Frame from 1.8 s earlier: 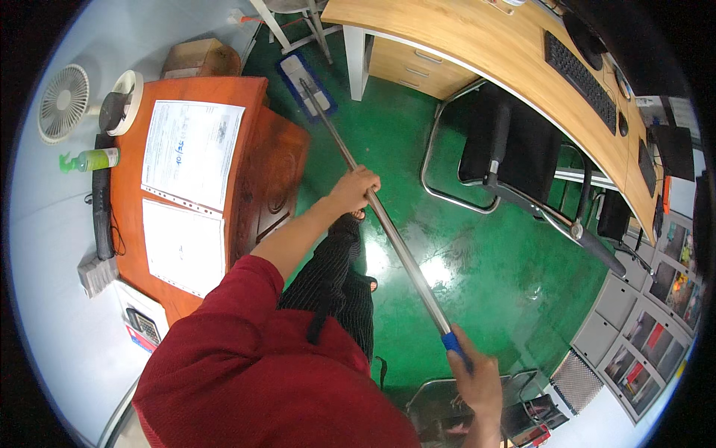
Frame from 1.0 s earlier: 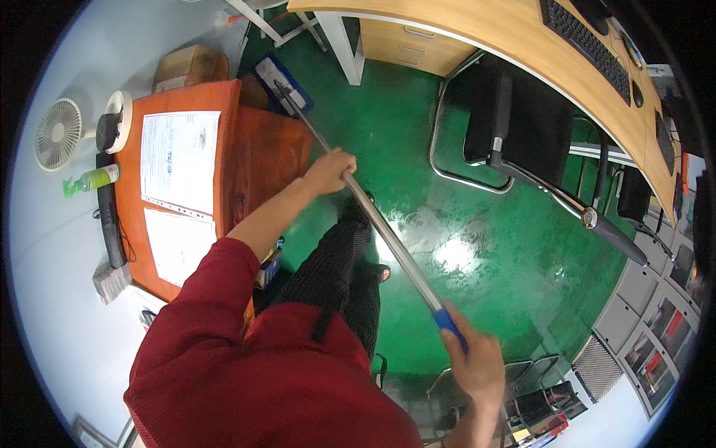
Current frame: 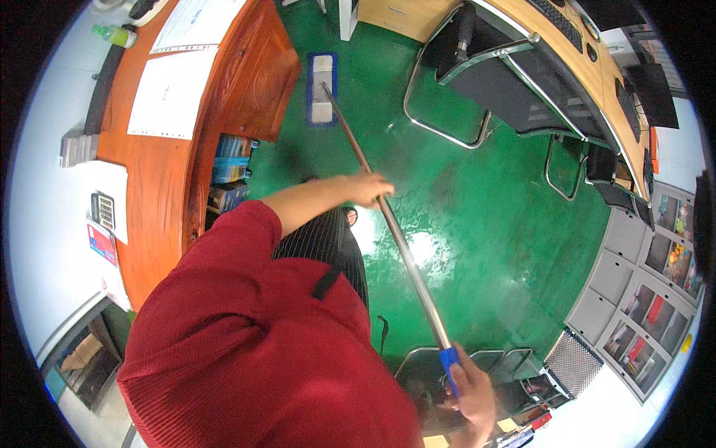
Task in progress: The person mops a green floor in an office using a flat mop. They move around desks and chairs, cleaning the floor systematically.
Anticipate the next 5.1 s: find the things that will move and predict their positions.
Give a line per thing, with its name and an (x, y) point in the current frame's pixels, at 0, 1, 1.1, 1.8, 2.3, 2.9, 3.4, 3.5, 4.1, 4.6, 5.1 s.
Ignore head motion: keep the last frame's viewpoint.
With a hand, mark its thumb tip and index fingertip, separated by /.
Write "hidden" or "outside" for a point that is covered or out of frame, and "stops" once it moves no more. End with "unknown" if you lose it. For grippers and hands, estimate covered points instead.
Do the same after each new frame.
flat mop with metal pole and blue head: (384, 205) (318, 295) (330, 313) (385, 392) (301, 370) (285, 394) (319, 437) (316, 436) (253, 397) (251, 418) (263, 446)
left hand: (373, 199)/(379, 194) (333, 256)/(325, 255) (342, 271)/(336, 270) (392, 367)/(393, 365) (311, 342)/(312, 339) (292, 363)/(293, 361) (332, 408)/(335, 408) (326, 411)/(330, 411) (264, 367)/(264, 362) (259, 381)/(259, 377) (270, 426)/(272, 425)
right hand: (454, 369)/(455, 349) outside outside outside outside outside outside outside outside outside outside

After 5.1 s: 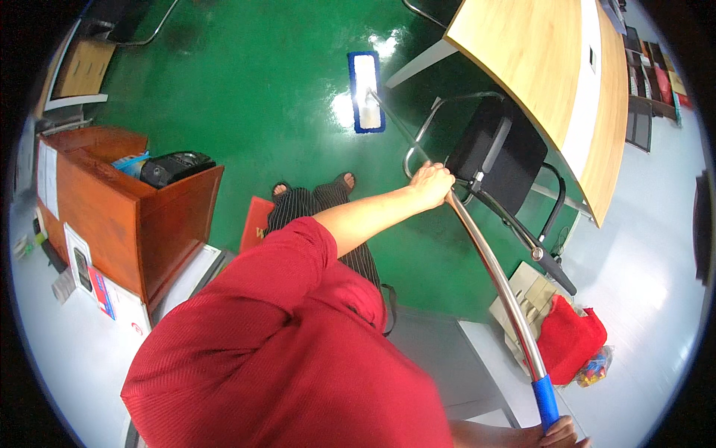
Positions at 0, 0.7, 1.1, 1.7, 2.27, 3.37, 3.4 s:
flat mop with metal pole and blue head: (460, 211) (314, 275) (393, 316) (499, 301) (551, 284) (609, 235) (612, 232)
left hand: (444, 192)/(443, 188) (318, 239)/(310, 239) (392, 268)/(390, 264) (432, 235)/(432, 230) (486, 261)/(481, 255) (574, 252)/(570, 254) (577, 248)/(573, 250)
right hand: outside/(584, 445) (521, 426)/(529, 409) outside (582, 381)/(592, 371) (607, 297)/(608, 293) (640, 211)/(640, 208) (642, 208)/(642, 205)

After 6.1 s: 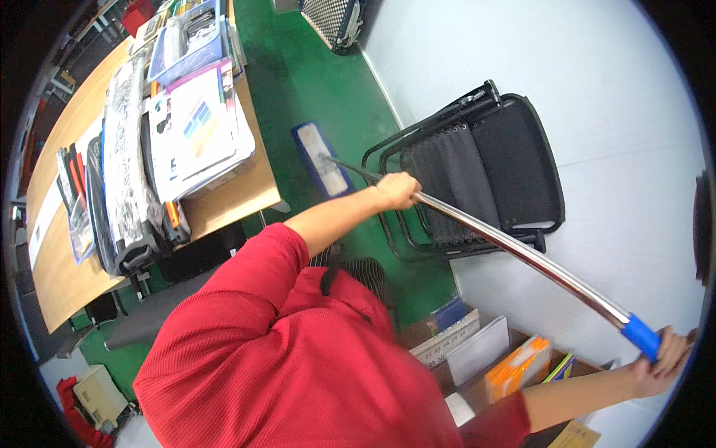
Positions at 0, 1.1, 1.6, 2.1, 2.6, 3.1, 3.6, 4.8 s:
flat mop with metal pole and blue head: (439, 205) (419, 62) (441, 73) (482, 115) (418, 90) (361, 60) (448, 91) (308, 156)
left hand: (411, 200)/(408, 196) (387, 84)/(390, 81) (411, 94)/(416, 92) (462, 144)/(460, 140) (399, 113)/(398, 109) (329, 80)/(331, 77) (435, 121)/(431, 113) (297, 161)/(300, 150)

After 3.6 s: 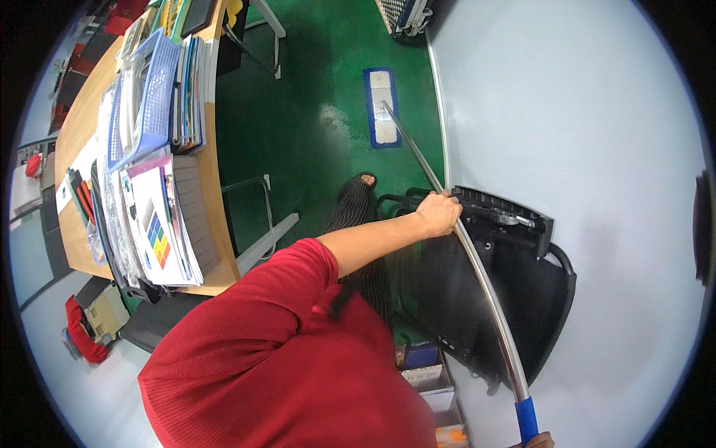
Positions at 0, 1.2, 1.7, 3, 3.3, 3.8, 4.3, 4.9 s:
flat mop with metal pole and blue head: (462, 235) (296, 210) (280, 159) (337, 196) (296, 190) (291, 185) (440, 232) (406, 255)
left hand: (445, 230)/(448, 216) (292, 198)/(298, 186) (267, 141)/(273, 132) (337, 193)/(330, 190) (281, 182)/(276, 178) (269, 174)/(265, 166) (442, 221)/(439, 215) (410, 235)/(399, 237)
right hand: outside (334, 330)/(341, 315) (313, 243)/(319, 229) (428, 294)/(428, 274) (364, 231)/(363, 216) (349, 219)/(348, 202) (543, 403)/(556, 379) (528, 386)/(536, 362)

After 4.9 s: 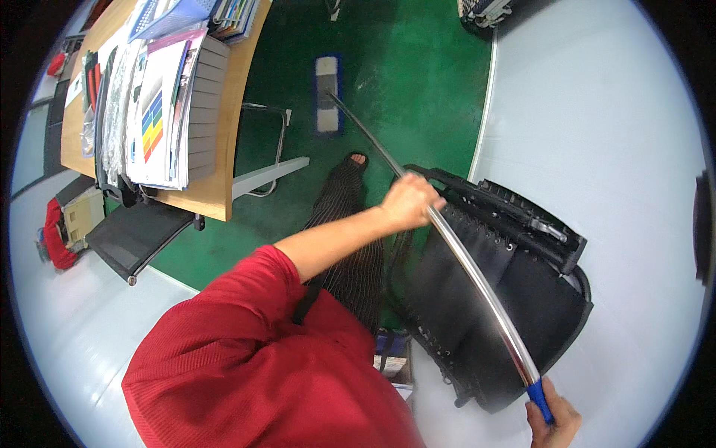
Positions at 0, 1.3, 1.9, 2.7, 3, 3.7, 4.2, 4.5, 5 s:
flat mop with metal pole and blue head: (439, 222) (452, 264) (327, 313) (295, 342) (274, 355) (246, 382) (245, 407) (259, 403) (269, 407)
left hand: (441, 205)/(427, 204) (455, 242)/(452, 234) (343, 288)/(345, 278) (308, 311)/(311, 306) (290, 326)/(294, 322) (276, 366)/(273, 360) (266, 393)/(265, 389) (272, 383)/(275, 382) (276, 382)/(280, 382)
right hand: (533, 406)/(549, 380) outside/(498, 443) outside (251, 437)/(267, 435) (225, 428)/(239, 429) (198, 431)/(208, 435) (188, 440)/(200, 446) (195, 431)/(207, 437) (206, 445)/(214, 447)

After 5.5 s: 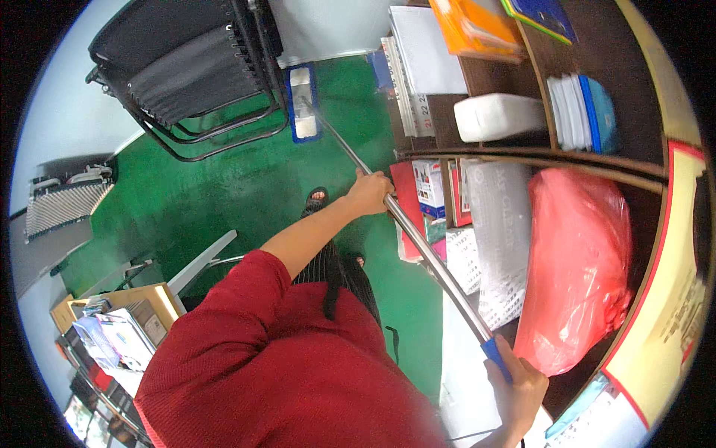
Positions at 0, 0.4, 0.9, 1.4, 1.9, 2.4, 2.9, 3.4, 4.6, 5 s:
flat mop with metal pole and blue head: (399, 217) (436, 287) (447, 327) (330, 307) (311, 296) (417, 344) (442, 391) (402, 395) (473, 418) (450, 411)
left hand: (384, 203)/(383, 197) (420, 265)/(421, 259) (439, 304)/(440, 296) (321, 279)/(317, 274) (290, 266)/(288, 261) (406, 320)/(406, 313) (436, 373)/(437, 367) (392, 367)/(389, 363) (472, 405)/(470, 402) (444, 397)/(444, 393)
right hand: (490, 366)/(504, 338) (485, 407)/(495, 392) (503, 430)/(509, 417) (435, 382)/(431, 368) (406, 362)/(394, 348) (458, 424)/(467, 412) outside (445, 443)/(450, 437) outside outside

